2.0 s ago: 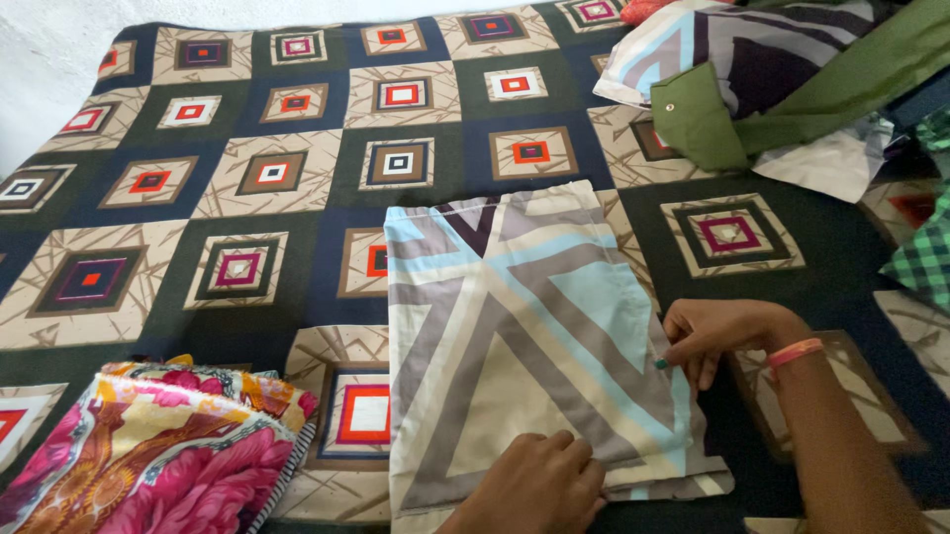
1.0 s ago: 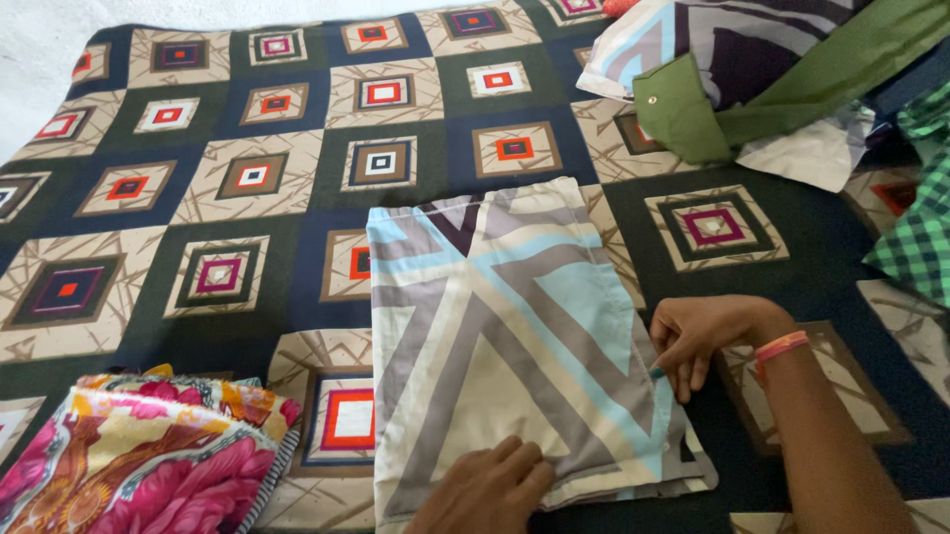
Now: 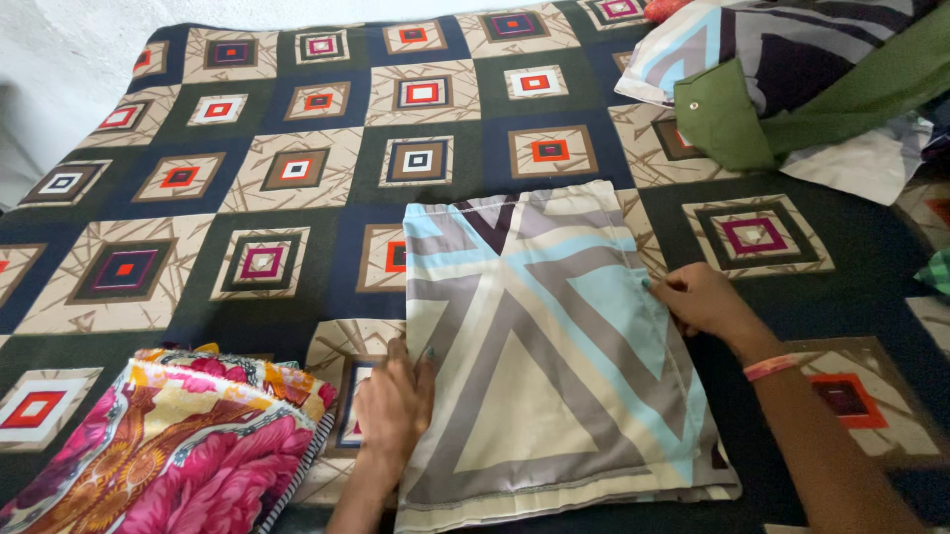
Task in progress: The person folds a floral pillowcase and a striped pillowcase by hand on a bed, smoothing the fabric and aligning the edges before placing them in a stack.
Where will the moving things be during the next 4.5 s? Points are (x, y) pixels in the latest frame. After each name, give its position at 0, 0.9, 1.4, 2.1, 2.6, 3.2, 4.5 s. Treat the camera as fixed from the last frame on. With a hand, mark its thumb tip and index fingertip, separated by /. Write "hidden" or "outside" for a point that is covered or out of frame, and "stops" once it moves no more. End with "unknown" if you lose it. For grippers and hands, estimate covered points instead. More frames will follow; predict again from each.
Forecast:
grey, blue and purple striped pillowcase: (546, 349) (541, 341) (531, 344) (538, 333) (542, 331) (538, 322) (529, 308)
left hand: (423, 362)/(404, 360) (491, 296)/(476, 249) (503, 281)/(490, 233) (468, 256)/(453, 219) (469, 257)/(453, 220) (417, 239)/(371, 222) (400, 242)/(388, 229)
right hand: (649, 284)/(662, 309) (596, 298)/(604, 247) (517, 277)/(519, 235) (485, 274)/(481, 225) (572, 221)/(577, 182) (606, 218)/(609, 188) (624, 241)/(632, 239)

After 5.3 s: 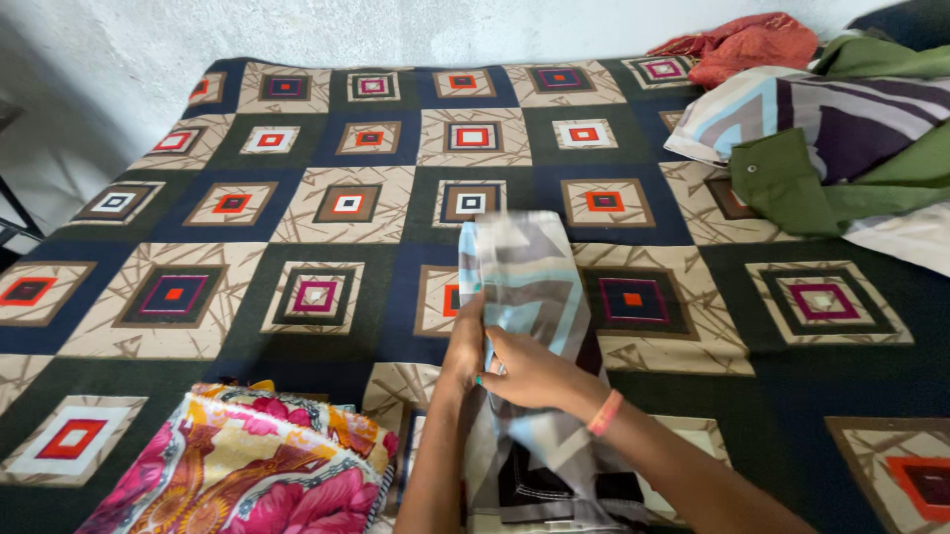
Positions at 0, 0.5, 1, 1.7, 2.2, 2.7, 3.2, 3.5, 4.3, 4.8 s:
left hand: (477, 294)/(495, 301) (500, 314)/(487, 314) (491, 323)/(475, 319) (463, 264)/(461, 235) (486, 322)/(458, 299) (492, 385)/(474, 341) (541, 372)/(514, 305) (567, 371)/(525, 311) (588, 401)/(574, 326) (586, 400)/(570, 325)
right hand: (486, 377)/(489, 329) (517, 382)/(510, 373) (532, 378)/(522, 326) (523, 396)/(504, 347) (504, 446)/(502, 364) (518, 484)/(509, 398) (518, 353)/(520, 315) (528, 299)/(520, 258) (484, 260)/(471, 229) (535, 219)/(552, 190)

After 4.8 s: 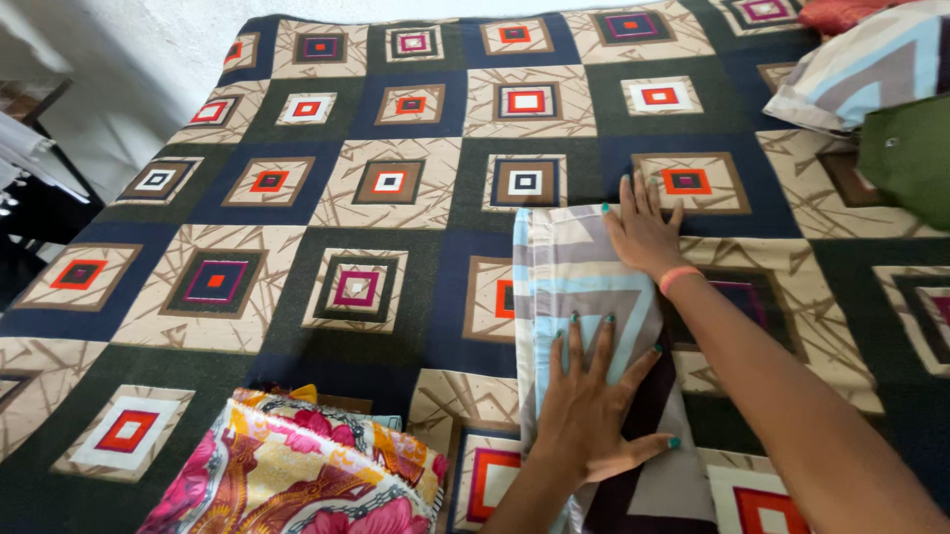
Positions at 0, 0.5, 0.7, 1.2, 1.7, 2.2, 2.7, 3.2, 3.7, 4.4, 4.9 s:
grey, blue and purple striped pillowcase: (597, 363) (593, 389) (599, 402) (592, 407) (600, 412) (611, 409) (627, 415) (641, 420) (630, 417) (632, 429) (643, 432)
left hand: (668, 444)/(650, 351) (608, 387)/(591, 312) (598, 390)/(606, 328) (634, 437)/(632, 384) (551, 412)/(596, 379) (499, 428)/(545, 374) (542, 471)/(607, 438) (531, 399)/(556, 404) (572, 462)/(563, 447) (571, 461)/(564, 472) (526, 480)/(577, 410)
right hand: (604, 213)/(625, 178) (593, 449)/(575, 379) outside/(577, 445) outside outside/(617, 514) outside/(615, 492) outside/(676, 511) (725, 423)/(722, 414) (735, 444)/(704, 442) (710, 488)/(733, 513) (764, 515)/(679, 441)

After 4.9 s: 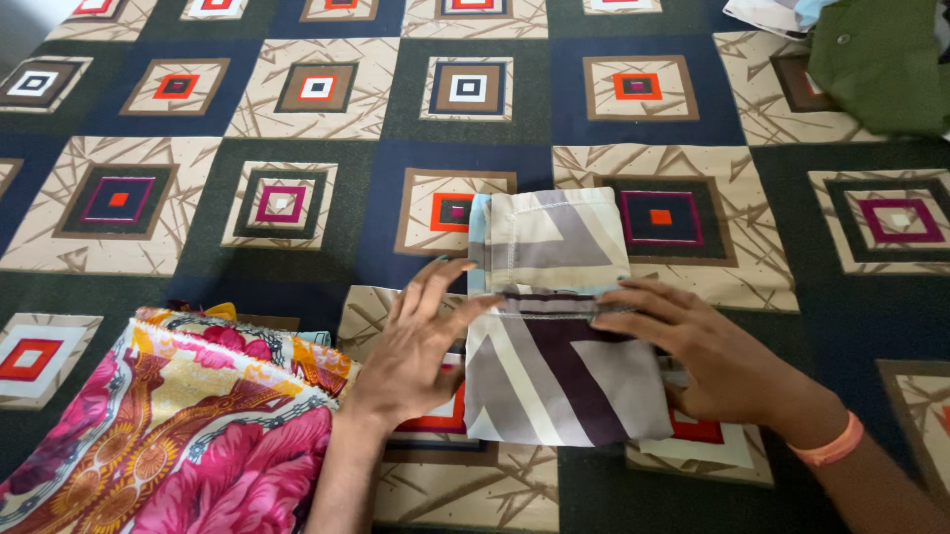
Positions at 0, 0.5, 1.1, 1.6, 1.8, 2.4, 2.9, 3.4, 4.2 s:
grey, blue and purple striped pillowcase: (558, 317) (568, 305) (557, 303) (564, 301) (566, 304) (565, 301) (555, 298) stops
left hand: (451, 366)/(497, 300) (484, 336)/(501, 325) (473, 301)/(480, 310) (488, 313)/(477, 310) (481, 315)/(475, 319) (495, 320)/(487, 290) (466, 232)/(465, 222) (509, 242)/(485, 249) (557, 300)/(552, 235)
right hand: (661, 381)/(591, 324) (639, 347)/(629, 326) (637, 301)/(632, 318) (642, 304)/(630, 316) (642, 304)/(627, 309) (635, 312)/(663, 256) (628, 254)/(633, 225) (618, 246)/(615, 229) (564, 299)/(567, 238)

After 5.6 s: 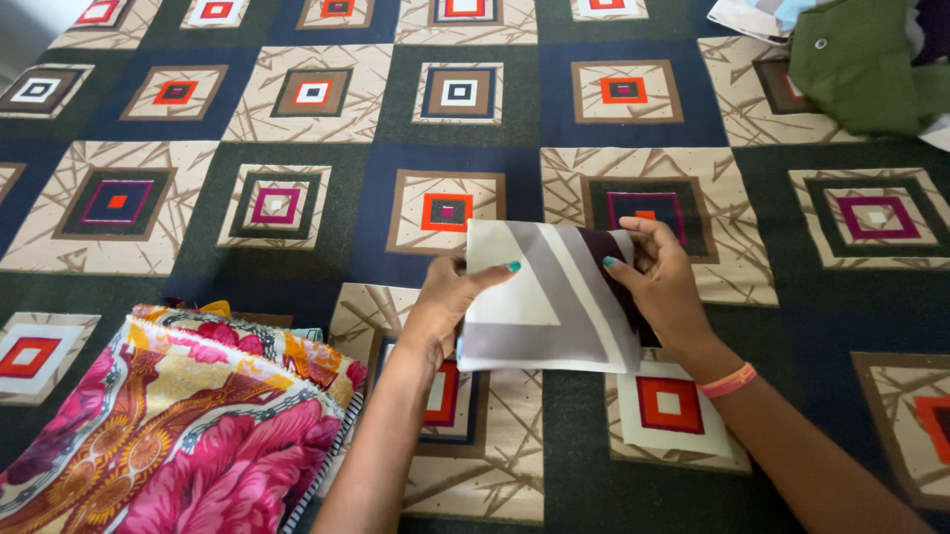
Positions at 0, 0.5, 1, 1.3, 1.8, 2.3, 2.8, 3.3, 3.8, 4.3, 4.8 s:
grey, blue and purple striped pillowcase: (549, 297) (552, 295) (505, 268) (423, 275) (225, 327) (222, 370) (198, 397) (196, 382) (187, 390) stops
left hand: (511, 269)/(491, 259) (512, 272)/(517, 264) (441, 264)/(439, 257) (316, 294)/(320, 279) (46, 376)/(34, 372) (89, 355)/(33, 318) (133, 399)/(114, 344) (153, 353)/(136, 304) (452, 243)/(435, 196) (722, 242)/(691, 189) (778, 258)/(757, 199)
right hand: (607, 259)/(619, 219) (610, 249)/(591, 243) (554, 244)/(534, 258) (454, 249)/(440, 256) (233, 335)/(230, 338) (189, 426)/(214, 360) (119, 491)/(113, 398) (162, 413)/(170, 334) (469, 283)/(477, 215) (744, 254)/(756, 209) (896, 202)/(925, 164)

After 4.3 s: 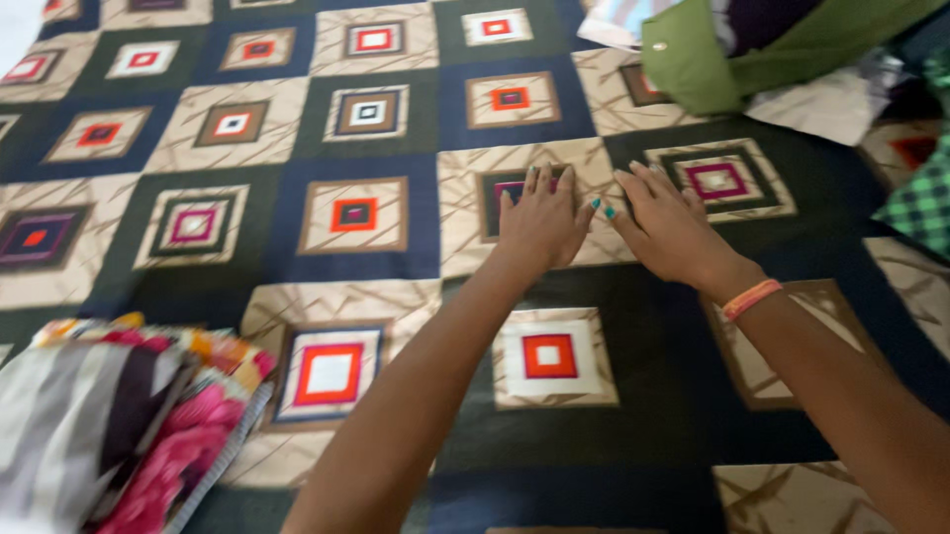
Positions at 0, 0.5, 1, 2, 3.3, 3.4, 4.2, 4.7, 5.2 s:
grey, blue and purple striped pillowcase: (764, 22) (764, 22) (763, 6) (460, 192) (415, 222) (407, 187) (437, 149) (438, 150) (432, 157)
grey, blue and purple striped pillowcase: hidden hidden hidden (609, 81) (567, 70) stops
olive green shirt: (802, 52) (802, 52) (802, 52) (739, 76) (735, 48) stops
left hand: (594, 206)/(568, 164) (649, 218)/(628, 170) (640, 223)/(617, 168) (339, 171)/(331, 155) (312, 163)/(337, 144) (302, 160)/(332, 134) (426, 153)/(470, 153) (482, 186)/(472, 134) (479, 183)/(469, 135)
right hand: (611, 214)/(620, 176) (746, 164)/(764, 131) (736, 97)/(744, 101) (609, 189)/(630, 136) (534, 187)/(526, 181) (561, 146)/(561, 124) (488, 181)/(483, 154) (495, 164)/(510, 127) (503, 167)/(498, 151)

